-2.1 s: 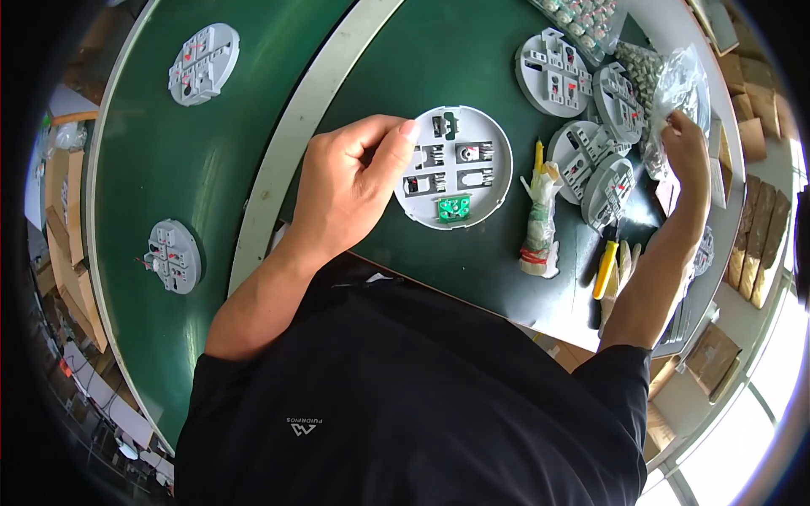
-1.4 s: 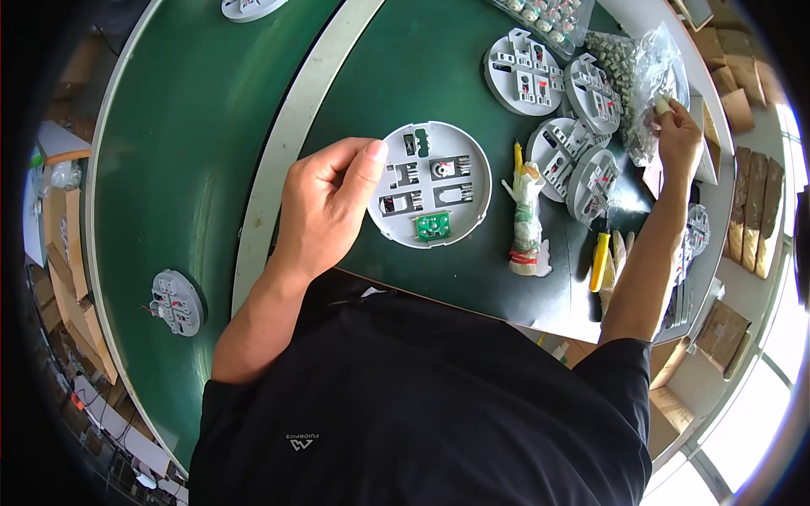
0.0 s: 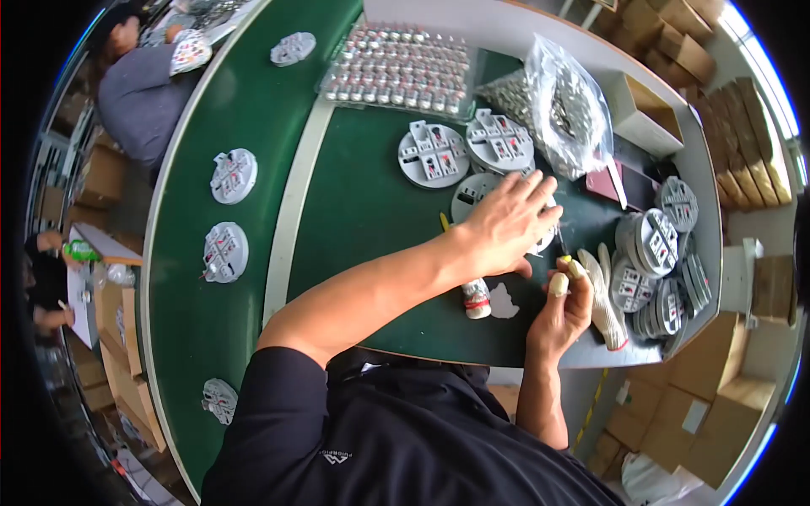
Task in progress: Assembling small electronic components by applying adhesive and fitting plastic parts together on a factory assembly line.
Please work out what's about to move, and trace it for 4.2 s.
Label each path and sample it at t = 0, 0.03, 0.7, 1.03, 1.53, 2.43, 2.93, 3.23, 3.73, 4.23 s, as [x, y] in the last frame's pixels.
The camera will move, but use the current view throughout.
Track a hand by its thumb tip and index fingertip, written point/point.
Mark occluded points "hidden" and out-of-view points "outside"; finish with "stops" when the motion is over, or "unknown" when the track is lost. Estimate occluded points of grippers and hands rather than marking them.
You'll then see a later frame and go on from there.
round grey plastic housing: [537, 215] [537, 216] [369, 262] [369, 262] [384, 258] [387, 254] [394, 256] [401, 254] [391, 237] [386, 216]
small white wired component: hidden hidden hidden hidden hidden hidden hidden hidden [462, 60] [377, 240]
left hand: [529, 247]/[551, 198] [530, 247]/[555, 200] [400, 299]/[356, 231] [382, 311]/[367, 232] [406, 297]/[375, 234] [398, 301]/[382, 231] [400, 299]/[388, 232] [403, 310]/[394, 240] [402, 292]/[377, 207] [402, 265]/[370, 180]
right hand: [557, 277]/[564, 261] [559, 278]/[567, 261] [553, 270]/[560, 252] [454, 281]/[451, 259] [421, 261]/[412, 251] [422, 264]/[419, 256] [420, 257]/[423, 242] [456, 36]/[467, 36] [460, 82]/[464, 69] [397, 250]/[380, 238]

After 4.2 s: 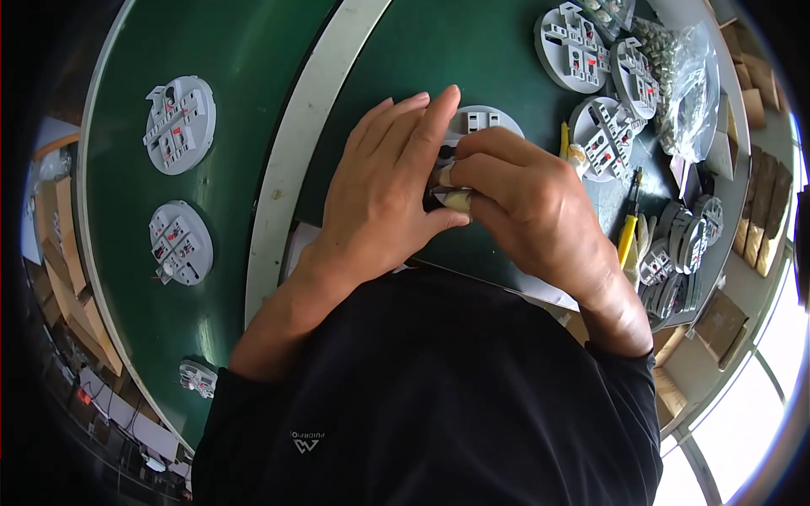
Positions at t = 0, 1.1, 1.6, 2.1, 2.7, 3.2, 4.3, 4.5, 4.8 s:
round grey plastic housing: [475, 154] [493, 128] [488, 121] [507, 123] [497, 126] [479, 107] [456, 121] [452, 102] [458, 111]
round grey plastic housing: [178, 124] [178, 124] [178, 124] [190, 114] [517, 9] stops
tape-wrapped glue bottle with yellow nozzle: [575, 162] [529, 189] [612, 161] stops
small white wired component: [443, 180] hidden [469, 135] [481, 133] hidden hidden hidden hidden hidden
left hand: [453, 206]/[460, 88] [462, 179]/[483, 77] [468, 172]/[492, 76] [251, 109]/[171, 78] [485, 169]/[506, 71] [481, 144]/[493, 67] [483, 119]/[489, 110] [485, 121]/[488, 109] [479, 115]/[484, 107]
right hand: [468, 199]/[455, 182] [473, 177]/[495, 138] [561, 152]/[569, 129] [532, 143]/[535, 132] [524, 141]/[523, 130] [501, 134]/[510, 102] [447, 159]/[504, 67] [452, 157]/[505, 66] [454, 158]/[506, 68]

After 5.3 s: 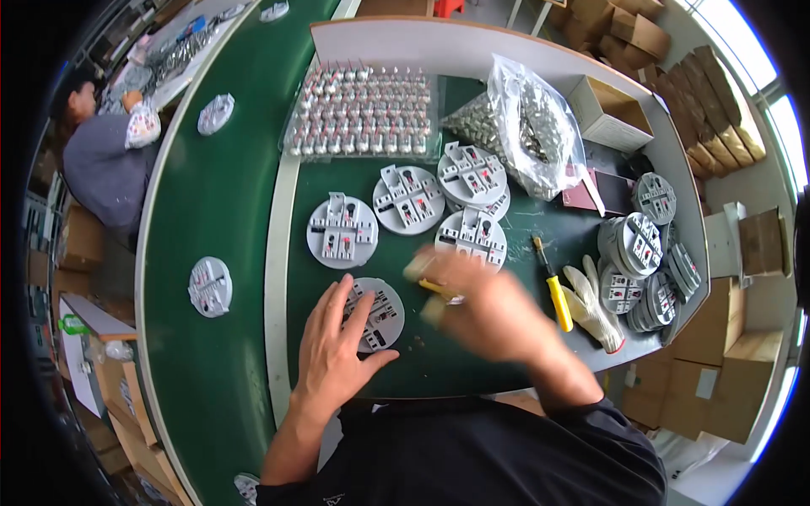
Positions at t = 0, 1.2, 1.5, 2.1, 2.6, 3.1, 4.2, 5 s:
round grey plastic housing: [370, 314] [211, 218] [211, 218] [211, 218] [211, 218] [211, 218] [211, 273] [259, 309]
round grey plastic housing: [342, 233] [342, 233] [354, 257] [350, 326] [363, 322] [363, 313] stops
left hand: [386, 348]/[369, 300] [349, 206]/[337, 179] [339, 237]/[340, 224] [400, 388]/[393, 384] [388, 358]/[346, 296] [389, 347]/[338, 288] [173, 267]/[196, 262] [220, 283]/[236, 302]
right hand: [436, 318]/[417, 265] [571, 145]/[569, 133] [538, 264]/[534, 244] [406, 393]/[387, 375] [411, 331]/[398, 317] [408, 301]/[394, 296] [393, 319]/[387, 314] [393, 317]/[387, 310]

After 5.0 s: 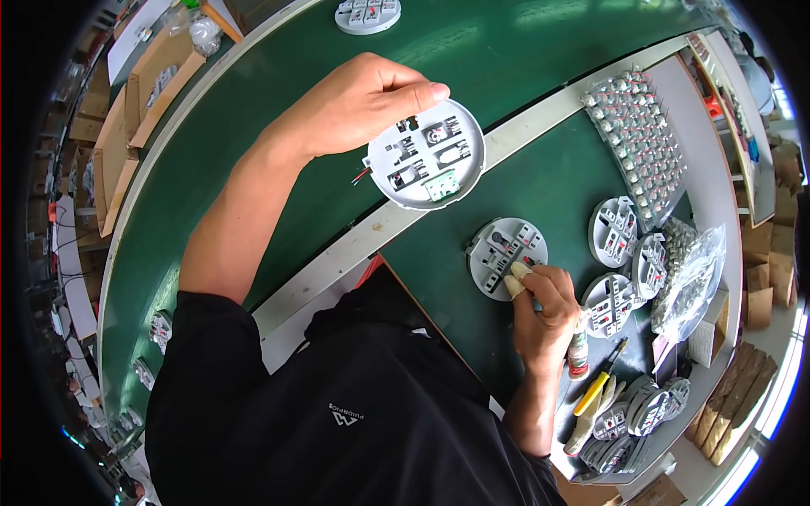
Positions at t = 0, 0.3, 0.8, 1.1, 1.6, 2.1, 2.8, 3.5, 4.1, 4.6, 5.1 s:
round grey plastic housing: [427, 153] [421, 155] [267, 121] [266, 163] stops
round grey plastic housing: [508, 258] [508, 258] [504, 256] [510, 258] [501, 267] [523, 278] [519, 258] [526, 249] [528, 247] [527, 238] [539, 238]
tape-wrapped glue bottle with yellow nozzle: [578, 342] [578, 342] [578, 342] [578, 342] [578, 342] [578, 342] [578, 342] [578, 342] [591, 334] [539, 243] [598, 279]
small white wired component: hidden hidden hidden hidden hidden hidden [588, 190] [499, 247] [505, 248] hidden hidden
left hand: [444, 95]/[420, 124] [439, 95]/[409, 125] [268, 136]/[266, 112] [491, 271]/[512, 242] [499, 290]/[503, 277] [519, 302]/[522, 288] [495, 292]/[538, 216] [491, 282]/[535, 203] [492, 279]/[534, 196] [500, 278]/[537, 201] [521, 270]/[550, 218]
right hand: [513, 283]/[520, 276] [516, 282]/[521, 274] [501, 284]/[509, 267] [566, 330]/[596, 306] [660, 199]/[671, 192] [675, 143]/[685, 138] [573, 203]/[587, 184] [502, 275]/[504, 259] [572, 338]/[593, 319] [523, 254]/[536, 229] [540, 285]/[571, 238]

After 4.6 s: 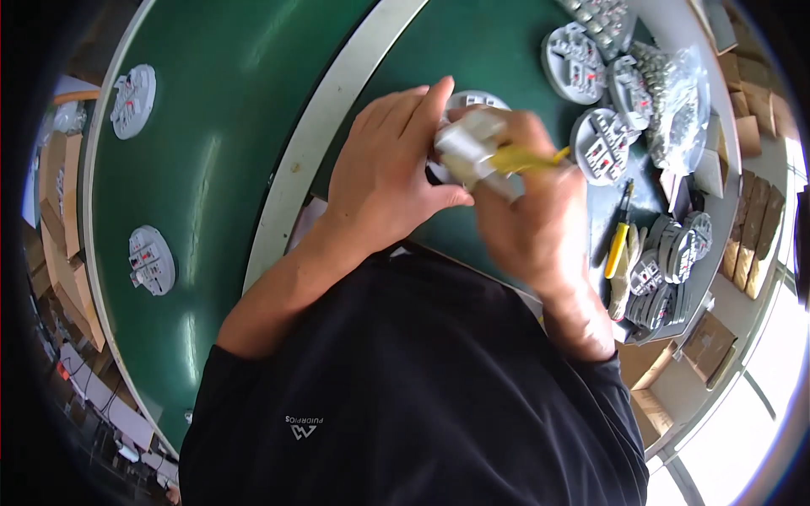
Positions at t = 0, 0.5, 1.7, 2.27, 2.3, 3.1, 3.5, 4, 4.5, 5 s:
round grey plastic housing: [466, 139] [481, 131] [497, 132] [485, 119] [484, 121] [488, 118] [504, 119] [480, 126] stops
round grey plastic housing: [133, 101] [133, 101] [133, 101] [506, 16] [532, 32] stops
tape-wrapped glue bottle with yellow nozzle: [481, 152] [575, 151] stops
left hand: [457, 194]/[455, 88] [477, 175]/[484, 101] [417, 87]/[383, 15] [477, 86]/[470, 30] [503, 124]/[505, 73] [471, 139]/[481, 127] [479, 156]/[491, 134] [451, 102]/[445, 111] [445, 100]/[437, 111] [439, 99]/[434, 112]
right hand: [466, 172]/[467, 135] [509, 180]/[524, 112] [520, 156]/[523, 146] [517, 165]/[524, 145] [524, 171]/[534, 150] [446, 171]/[506, 87] [448, 163]/[521, 78] [681, 124]/[680, 109] [710, 133]/[712, 125] [613, 159]/[608, 141]

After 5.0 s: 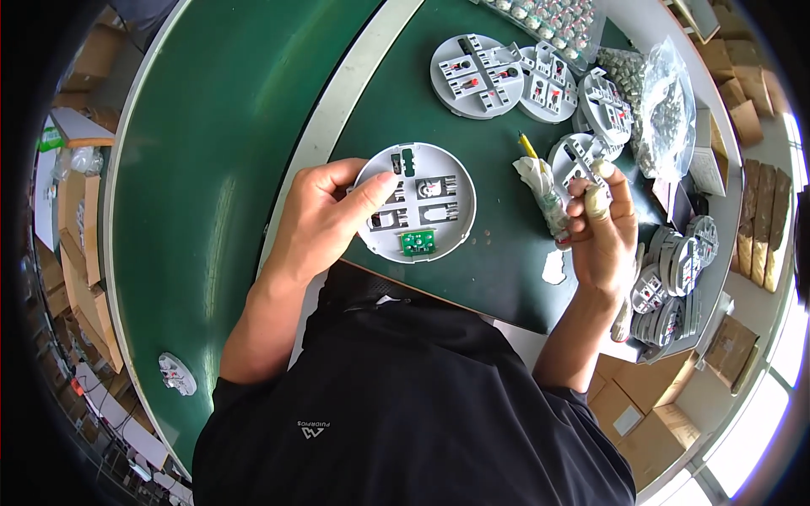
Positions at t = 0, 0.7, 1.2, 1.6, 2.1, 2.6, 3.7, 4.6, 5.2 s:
round grey plastic housing: [415, 202] [209, 170] stops
round grey plastic housing: [476, 76] [476, 76] [428, 147] [424, 195] [428, 210] [439, 206] [441, 194] [439, 193] [442, 181]
tape-wrapped glue bottle with yellow nozzle: [543, 191] [543, 191] [543, 191] [543, 191] [543, 191] [543, 191] [543, 191] [554, 201] [448, 215]
left hand: [391, 175]/[394, 185] [292, 149]/[259, 100] [404, 106]/[405, 96] [377, 189]/[382, 166] [385, 202]/[390, 178] [443, 262]/[436, 184] [428, 244]/[417, 140] [428, 244]/[413, 142] [433, 223]/[422, 137]
right hand: [594, 189]/[587, 169] [599, 167]/[605, 154] [606, 178]/[615, 168] [444, 221]/[443, 212] [448, 242]/[443, 232] outside [433, 228]/[414, 202] [559, 244]/[564, 198] [424, 225]/[429, 186]

